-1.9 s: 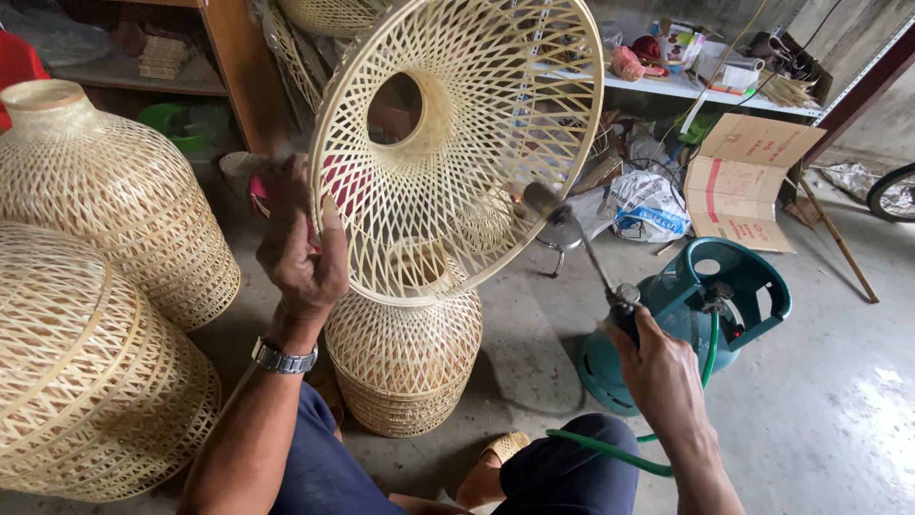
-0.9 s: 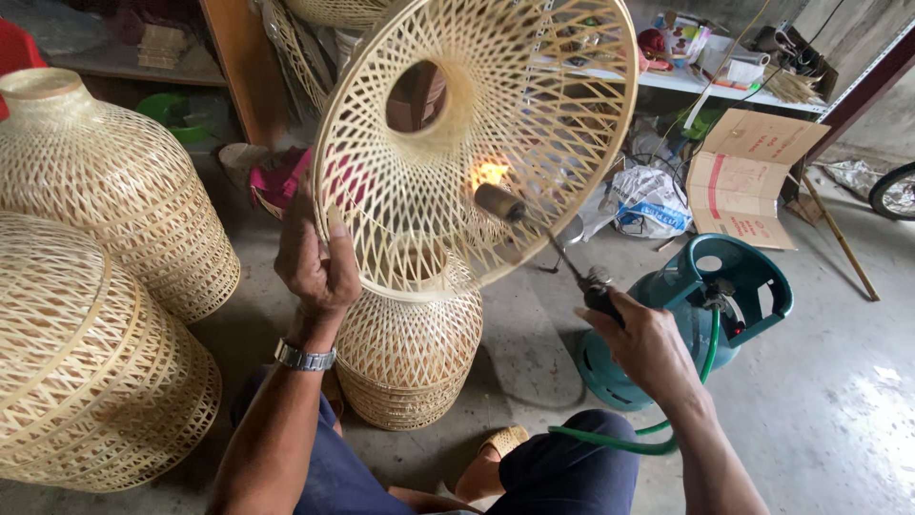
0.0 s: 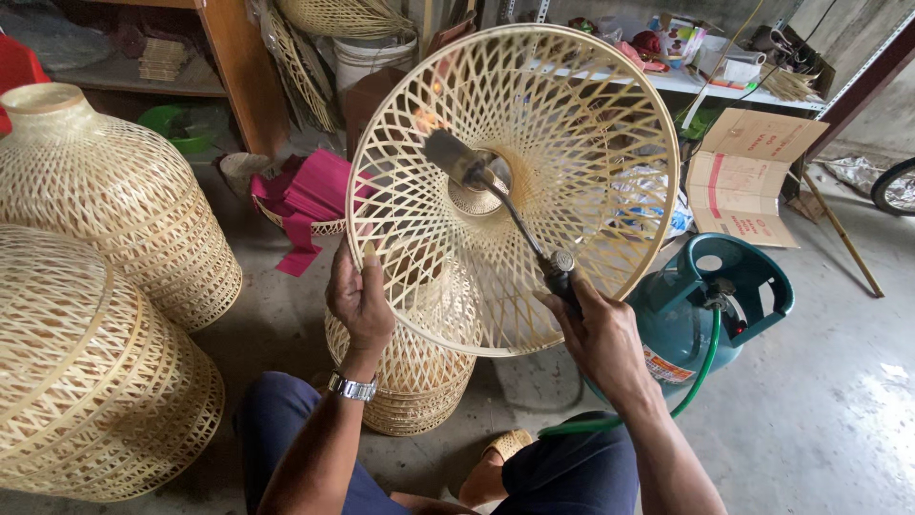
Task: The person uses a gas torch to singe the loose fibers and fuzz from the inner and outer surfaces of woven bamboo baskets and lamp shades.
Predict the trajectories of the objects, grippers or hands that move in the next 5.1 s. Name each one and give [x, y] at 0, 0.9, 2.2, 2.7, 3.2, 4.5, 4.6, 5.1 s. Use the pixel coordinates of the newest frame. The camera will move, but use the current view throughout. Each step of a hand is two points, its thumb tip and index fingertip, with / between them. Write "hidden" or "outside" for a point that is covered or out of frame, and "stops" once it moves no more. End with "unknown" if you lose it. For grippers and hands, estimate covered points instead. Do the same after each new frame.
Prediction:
woven bamboo lamp shade: [508, 189] [520, 283] [495, 287] [471, 208] [425, 146] [441, 144] [443, 145] [459, 162]
gas torch with green hose: [523, 229] [647, 189] [603, 226] [637, 222] [609, 273] [556, 285] [544, 293] [589, 221]
left hand: [368, 255]/[354, 224] [385, 326]/[389, 336] [368, 239]/[373, 224] [330, 206]/[333, 181] [294, 193]/[272, 155] [309, 218]/[283, 187] [312, 219]/[287, 187] [324, 226]/[303, 196]
right hand: [555, 299]/[572, 289] [630, 276]/[657, 283] [628, 301]/[645, 296] [643, 307]/[655, 300] [631, 341]/[651, 329] [578, 344]/[591, 325] [574, 345]/[586, 326] [599, 288]/[619, 285]

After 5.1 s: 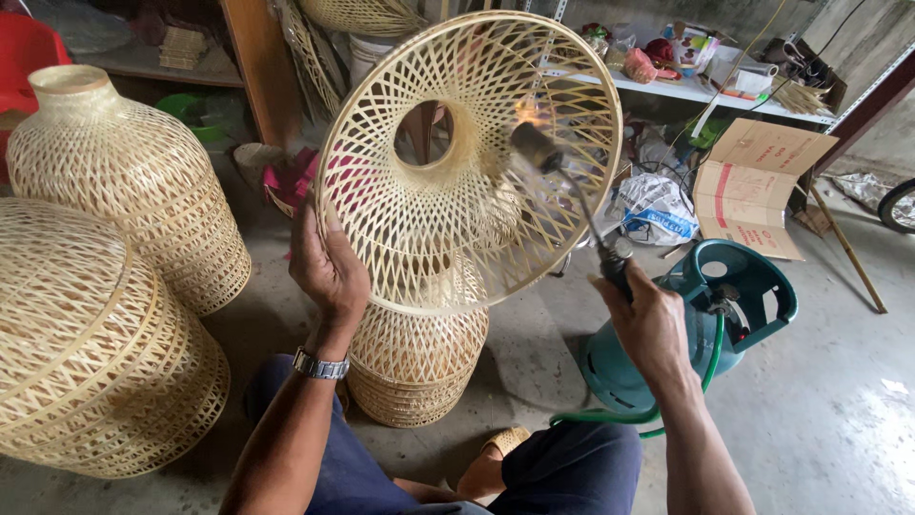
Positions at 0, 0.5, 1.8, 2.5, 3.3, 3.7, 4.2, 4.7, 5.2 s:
woven bamboo lamp shade: [463, 157] [482, 173] [496, 182] [486, 184] [452, 140] [434, 146] [484, 223] [559, 304] [508, 328]
gas torch with green hose: [589, 217] [567, 238] [504, 237] [549, 233] [525, 305] [585, 272] [567, 223] [518, 170] [568, 196]
left hand: [332, 218]/[312, 189] [349, 220]/[333, 192] [360, 225]/[347, 199] [358, 228]/[344, 201] [323, 194]/[306, 164] [307, 201]/[287, 171] [356, 225]/[355, 200] [486, 288]/[477, 255] [419, 294]/[428, 300]
right hand: [598, 282]/[618, 280] [575, 298]/[596, 299] [530, 301]/[538, 285] [556, 288]/[573, 287] [563, 362]/[573, 338] [596, 333]/[608, 323] [577, 302]/[584, 302] [533, 246]/[527, 257] [579, 278]/[570, 280]

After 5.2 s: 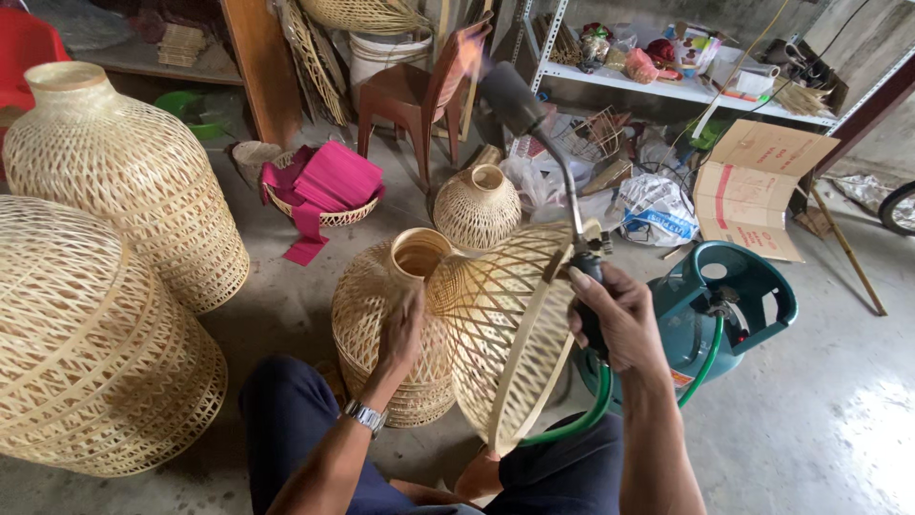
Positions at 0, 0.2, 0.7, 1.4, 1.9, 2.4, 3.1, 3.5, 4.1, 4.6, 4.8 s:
woven bamboo lamp shade: [508, 326] [516, 333] [552, 337] [239, 165] outside outside outside outside outside stops
gas torch with green hose: [569, 193] [575, 201] [618, 198] hidden hidden hidden hidden hidden [520, 288] [525, 279] [525, 256]
left hand: [418, 291]/[427, 297] [432, 305]/[442, 291] [450, 308]/[452, 285] outside outside outside outside outside outside [362, 344]/[363, 322] [408, 348]/[407, 339]
right hand: [579, 277]/[570, 279] [584, 280]/[577, 288] [630, 295]/[622, 297] [519, 313]/[520, 318] [421, 344]/[427, 348] [379, 362]/[387, 367] [364, 362]/[373, 368] unknown

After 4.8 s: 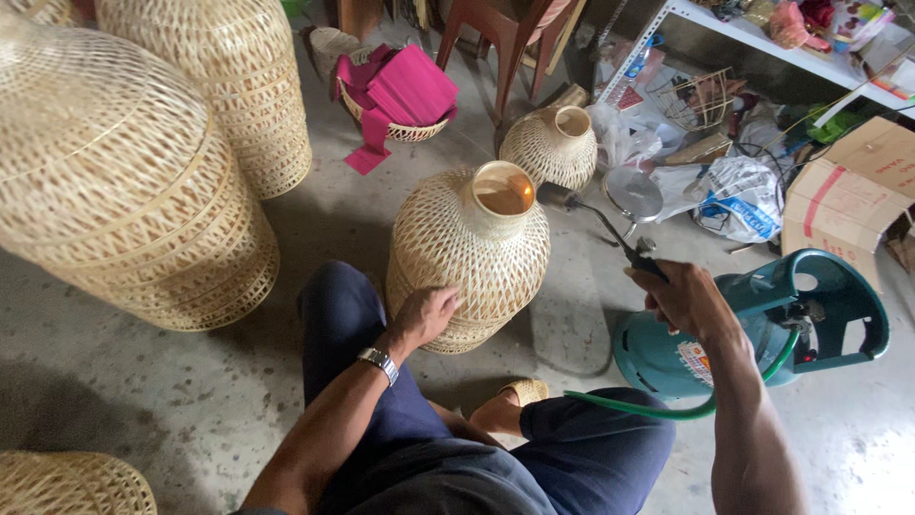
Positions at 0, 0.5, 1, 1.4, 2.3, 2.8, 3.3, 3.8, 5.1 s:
gas torch with green hose: [615, 232] [554, 193] [602, 203] [599, 158] [527, 192] [584, 251] [605, 263] [620, 282] [601, 253]
woven bamboo lamp shade: [473, 246] [473, 246] [473, 246] [473, 246] [473, 246] [473, 246] [480, 238] [481, 240] outside
left hand: [460, 298]/[459, 288] [447, 313]/[445, 299] [444, 317]/[444, 301] [446, 323]/[443, 311] [441, 326]/[439, 318] [440, 317]/[435, 309] [459, 236]/[462, 209] [505, 230]/[502, 214] [380, 78]/[395, 56]
right hand: [630, 272]/[641, 291] [583, 224]/[599, 239] [639, 226]/[662, 247] [623, 174]/[648, 197] [560, 205]/[585, 217] [615, 278]/[623, 289] [633, 297]/[640, 321] [637, 319]/[644, 345] [608, 330]/[600, 335]

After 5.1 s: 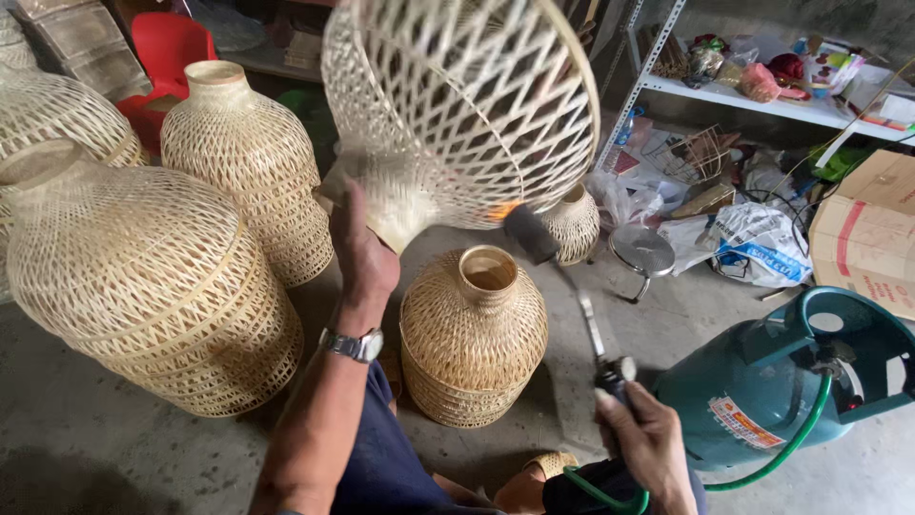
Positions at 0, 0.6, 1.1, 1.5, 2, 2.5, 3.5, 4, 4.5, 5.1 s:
gas torch with green hose: [588, 318] [535, 333] [550, 326] [549, 322] [541, 324] [600, 319] [552, 316] [578, 310] [575, 297] [553, 307]
woven bamboo lamp shade: [450, 114] [447, 141] [444, 144] [443, 147] [440, 151] [445, 148] [437, 147] [441, 149] [434, 148] [427, 140]
left hand: [357, 199]/[372, 177] [368, 198]/[386, 173] [373, 202]/[388, 180] [379, 203]/[388, 180] [389, 207]/[391, 189] [364, 201]/[370, 186] [358, 202]/[360, 201] [375, 203]/[374, 203] [395, 209]/[385, 188] [393, 211]/[401, 198]
right hand: [605, 396]/[600, 401] [560, 407]/[562, 403] [563, 403]/[564, 410] [563, 403]/[566, 393] [564, 400]/[569, 388] [602, 388]/[598, 397] [568, 385]/[573, 382] [586, 378]/[585, 376] [575, 375]/[574, 384] [561, 383]/[566, 374]

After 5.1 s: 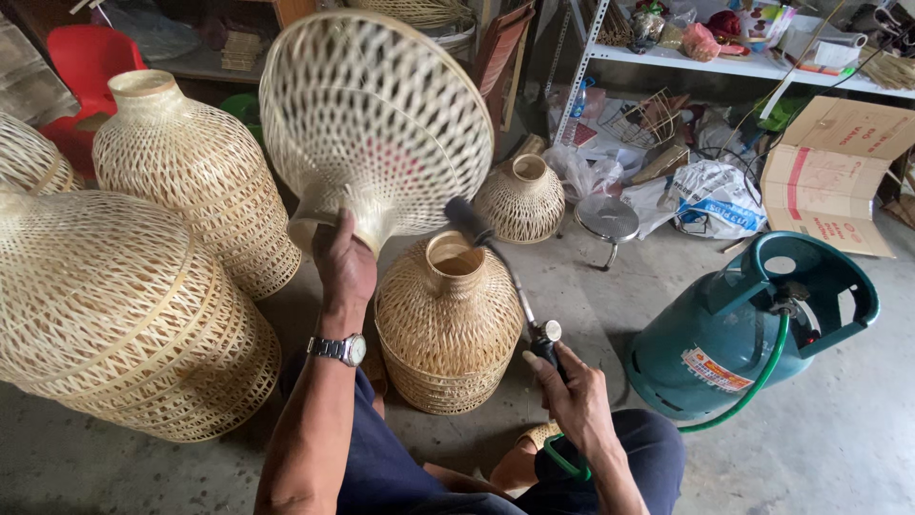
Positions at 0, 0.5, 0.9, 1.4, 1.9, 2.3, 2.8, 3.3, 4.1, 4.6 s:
gas torch with green hose: [518, 289] [537, 287] [541, 281] [500, 286] [555, 276] [567, 279] [557, 300] [536, 307] [509, 322] [562, 278]
woven bamboo lamp shade: [375, 132] [387, 122] [397, 121] [399, 121] [384, 120] [388, 130] [375, 153] [370, 172] [376, 167] [382, 119]
left hand: [345, 209]/[353, 194] [362, 226]/[368, 208] [383, 236]/[390, 218] [397, 251]/[396, 239] [378, 258]/[375, 246] [362, 252]/[365, 254] [307, 220]/[314, 219] [282, 222]/[290, 215] [284, 210]/[291, 204] [317, 191]/[320, 170]
right hand: [532, 363]/[537, 353] [554, 353]/[555, 368] [550, 357]/[551, 370] [531, 368]/[531, 355] [577, 350]/[576, 349] [584, 360]/[584, 362] [581, 376]/[581, 383] [564, 380]/[567, 387] [540, 388]/[544, 372] [561, 357]/[564, 371]

